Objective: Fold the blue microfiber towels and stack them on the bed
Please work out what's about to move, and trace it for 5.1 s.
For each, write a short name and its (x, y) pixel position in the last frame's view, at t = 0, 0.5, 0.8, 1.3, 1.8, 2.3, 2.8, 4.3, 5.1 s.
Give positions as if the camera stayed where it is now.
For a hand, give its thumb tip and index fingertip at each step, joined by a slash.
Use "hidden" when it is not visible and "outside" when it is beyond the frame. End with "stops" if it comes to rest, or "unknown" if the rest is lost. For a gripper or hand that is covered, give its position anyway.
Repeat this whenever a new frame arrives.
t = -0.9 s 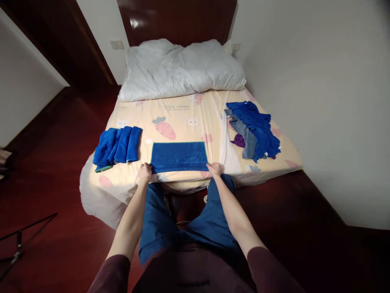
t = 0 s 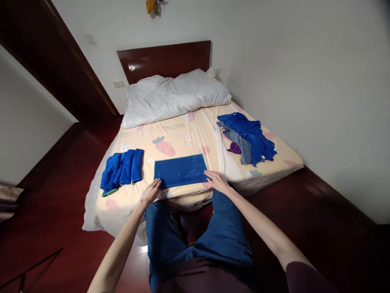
blue towel with green trim: (180, 171) (180, 170) (180, 170) (182, 177) stops
left hand: (159, 189)/(162, 182) (158, 189)/(160, 182) (156, 189)/(160, 182) (155, 197)/(158, 190) (155, 191)/(156, 192) (156, 190)/(156, 193) (156, 189)/(156, 192) (157, 190)/(153, 189) (159, 196)/(160, 187)
right hand: (208, 177)/(203, 173) (207, 182)/(201, 176) (208, 180)/(200, 176) (214, 181)/(206, 178) (210, 175)/(213, 179) (210, 175)/(214, 180) (210, 176)/(214, 180) (212, 179)/(207, 173) (212, 182)/(205, 177)

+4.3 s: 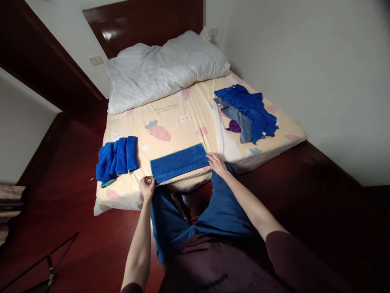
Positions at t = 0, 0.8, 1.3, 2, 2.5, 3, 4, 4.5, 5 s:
left hand: (155, 178)/(151, 178) (158, 184)/(158, 174) (154, 185)/(156, 179) (153, 180)/(153, 185) (153, 180)/(153, 185) (155, 179)/(154, 181) (160, 184)/(158, 174) (154, 184)/(159, 176) (153, 178)/(153, 175)

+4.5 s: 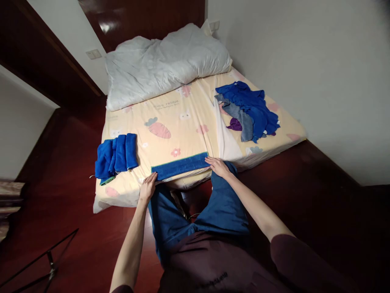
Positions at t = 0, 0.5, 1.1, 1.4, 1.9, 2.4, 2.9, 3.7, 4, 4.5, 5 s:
blue towel with green trim: (180, 166) (181, 168) (180, 166) (180, 167) (182, 166) (182, 167) (180, 166) (178, 165) (180, 163) (164, 156) (107, 155)
left hand: (153, 182)/(158, 173) (152, 176)/(153, 173) (151, 171)/(151, 169) (152, 171)/(151, 169) (163, 176)/(163, 167) (154, 187)/(149, 181) (163, 169)/(163, 173) (162, 165)/(159, 165) (161, 159)/(161, 160) (148, 145)/(146, 146) (92, 139)/(88, 142)
right hand: (212, 165)/(203, 161) (209, 161)/(208, 160) (208, 159)/(209, 159) (208, 159)/(209, 159) (206, 167)/(200, 159) (208, 167)/(208, 156) (198, 165)/(194, 157) (196, 166)/(192, 161) (197, 162)/(192, 159) (182, 163)/(180, 159) (120, 174)/(123, 166)

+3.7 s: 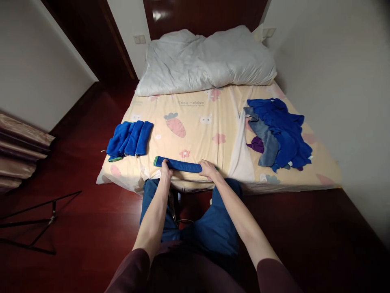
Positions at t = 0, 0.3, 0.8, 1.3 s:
blue towel with green trim: (183, 166) (186, 165) (173, 153) (121, 136)
left hand: (168, 161)/(165, 160) (168, 155)/(168, 156) (161, 138)/(158, 139) (111, 118)/(108, 120)
right hand: (201, 173)/(199, 167) (203, 169)/(199, 164) (188, 166)/(187, 161) (128, 157)/(132, 150)

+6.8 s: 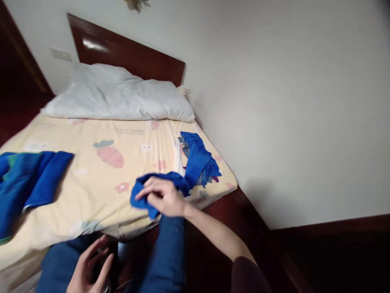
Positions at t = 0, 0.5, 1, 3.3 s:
plain blue microfiber towel: (157, 187) outside outside (125, 194)
left hand: (109, 260)/(99, 240) outside unknown
right hand: (148, 194)/(137, 199) outside outside (194, 159)/(197, 160)

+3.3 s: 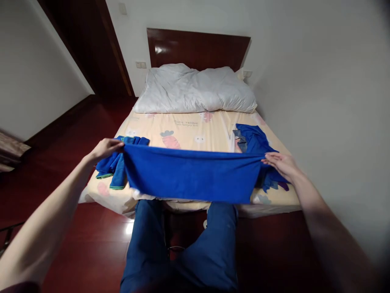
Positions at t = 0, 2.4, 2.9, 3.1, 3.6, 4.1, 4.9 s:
plain blue microfiber towel: (190, 173) (192, 165) (192, 164) (193, 163) (191, 163) (193, 164) (195, 162)
left hand: (124, 139)/(119, 146) (156, 151)/(151, 151) (154, 148)/(151, 149) (156, 145)/(153, 146) (183, 160)/(182, 154) (168, 151)/(163, 146) (194, 172)/(194, 163)
right hand: (263, 152)/(265, 154) (238, 153)/(237, 155) (237, 154)/(238, 156) (238, 153)/(237, 155) (196, 160)/(197, 154) (233, 158)/(238, 155) (196, 170)/(198, 162)

